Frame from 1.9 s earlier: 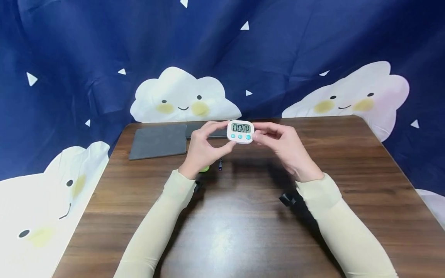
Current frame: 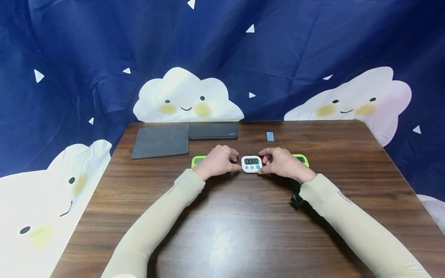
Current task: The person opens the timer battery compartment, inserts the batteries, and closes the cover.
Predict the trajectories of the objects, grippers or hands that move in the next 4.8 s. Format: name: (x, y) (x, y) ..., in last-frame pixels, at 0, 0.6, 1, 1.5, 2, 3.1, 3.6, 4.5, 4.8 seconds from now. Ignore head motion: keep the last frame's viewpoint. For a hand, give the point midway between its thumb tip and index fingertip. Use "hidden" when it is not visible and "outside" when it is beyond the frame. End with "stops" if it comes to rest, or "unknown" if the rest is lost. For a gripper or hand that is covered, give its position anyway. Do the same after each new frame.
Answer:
lime green timer: (198, 161) (198, 161) (198, 164) (198, 163) (201, 153) (235, 129) stops
left hand: (244, 161) (200, 157) (200, 164) (200, 165) (204, 154) (235, 131) stops
right hand: (263, 163) (221, 158) (213, 163) (211, 164) (215, 152) (253, 130) stops

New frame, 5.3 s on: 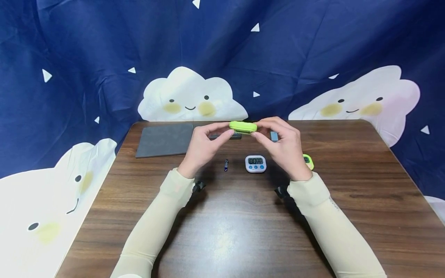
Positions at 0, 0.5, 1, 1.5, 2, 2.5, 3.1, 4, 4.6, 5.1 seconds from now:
lime green timer: (243, 127) (246, 127) (246, 130) (246, 134) (243, 129) (244, 137) (243, 130) (238, 126) (239, 133) (245, 139)
left hand: (237, 128) (241, 130) (240, 130) (244, 134) (241, 132) (242, 137) (239, 132) (237, 127) (242, 135) (247, 141)
right hand: (259, 129) (262, 127) (260, 125) (260, 130) (258, 130) (258, 138) (255, 132) (251, 129) (255, 129) (257, 134)

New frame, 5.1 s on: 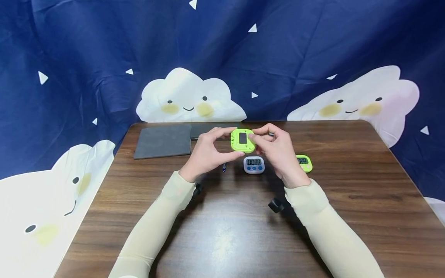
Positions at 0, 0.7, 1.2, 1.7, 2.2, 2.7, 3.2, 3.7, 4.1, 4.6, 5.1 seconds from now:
lime green timer: (243, 141) (241, 140) (238, 139) (226, 130) (210, 122) (201, 118) (198, 116) (197, 116) (198, 117) (202, 118) (218, 127)
lime green battery cover: (251, 142) (250, 141) (250, 140) (241, 143) (226, 187) (222, 192) stops
small blue battery: (224, 168) (224, 168) (224, 168) (224, 168) (224, 168) (224, 168) (224, 168) (224, 166) (223, 166) (225, 160) (247, 133)
left hand: (245, 142) (244, 142) (241, 140) (230, 133) (212, 123) (204, 119) (200, 118) (200, 117) (201, 117) (204, 118) (221, 128)
right hand: (255, 135) (255, 135) (255, 133) (248, 137) (230, 181) (229, 188) (229, 170) (229, 168) (228, 167) (229, 161) (251, 136)

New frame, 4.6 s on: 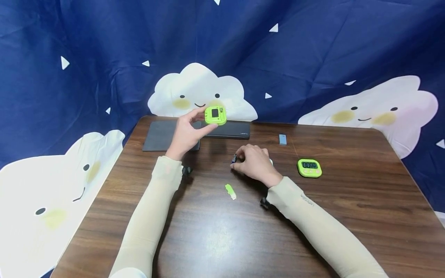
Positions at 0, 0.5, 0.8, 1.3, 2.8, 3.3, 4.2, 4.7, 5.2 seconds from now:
lime green timer: (216, 115) (232, 125) (242, 131) (247, 135) (249, 134) (248, 135) (239, 127) (237, 125) (236, 124)
small blue battery: (234, 159) (261, 134) (262, 133) (257, 136) (256, 133) (256, 133) (246, 125) (244, 123) (243, 122)
left hand: (218, 116) (235, 126) (245, 132) (250, 136) (251, 135) (252, 136) (242, 129) (239, 126) (238, 126)
right hand: (239, 160) (264, 136) (265, 135) (262, 138) (263, 133) (262, 134) (255, 145) (239, 186) (236, 193)

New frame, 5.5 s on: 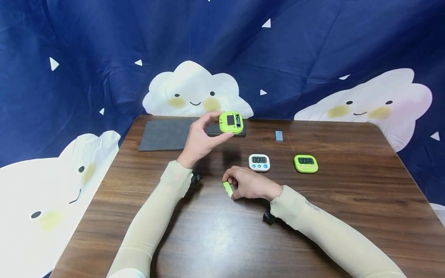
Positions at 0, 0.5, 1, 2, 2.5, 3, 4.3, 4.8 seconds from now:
lime green battery cover: (228, 188) (229, 190) (250, 150) (244, 127) (244, 127) (244, 126) (244, 127) (239, 122)
right hand: (233, 191) (235, 191) (255, 151) (251, 125) (250, 125) (249, 125) (254, 122) (245, 121)

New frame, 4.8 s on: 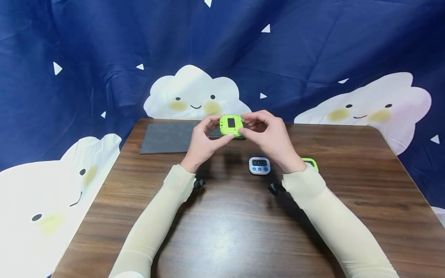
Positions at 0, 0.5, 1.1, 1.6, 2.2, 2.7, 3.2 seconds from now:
lime green timer: (232, 125) (230, 125) (229, 121) (231, 124) (230, 127) (222, 151) (220, 163)
left hand: (234, 126) (232, 124) (228, 122) (230, 124) (230, 128) (223, 152) (220, 165)
right hand: (245, 124) (237, 129) (240, 124) (246, 120) (242, 129) (234, 152) (232, 164)

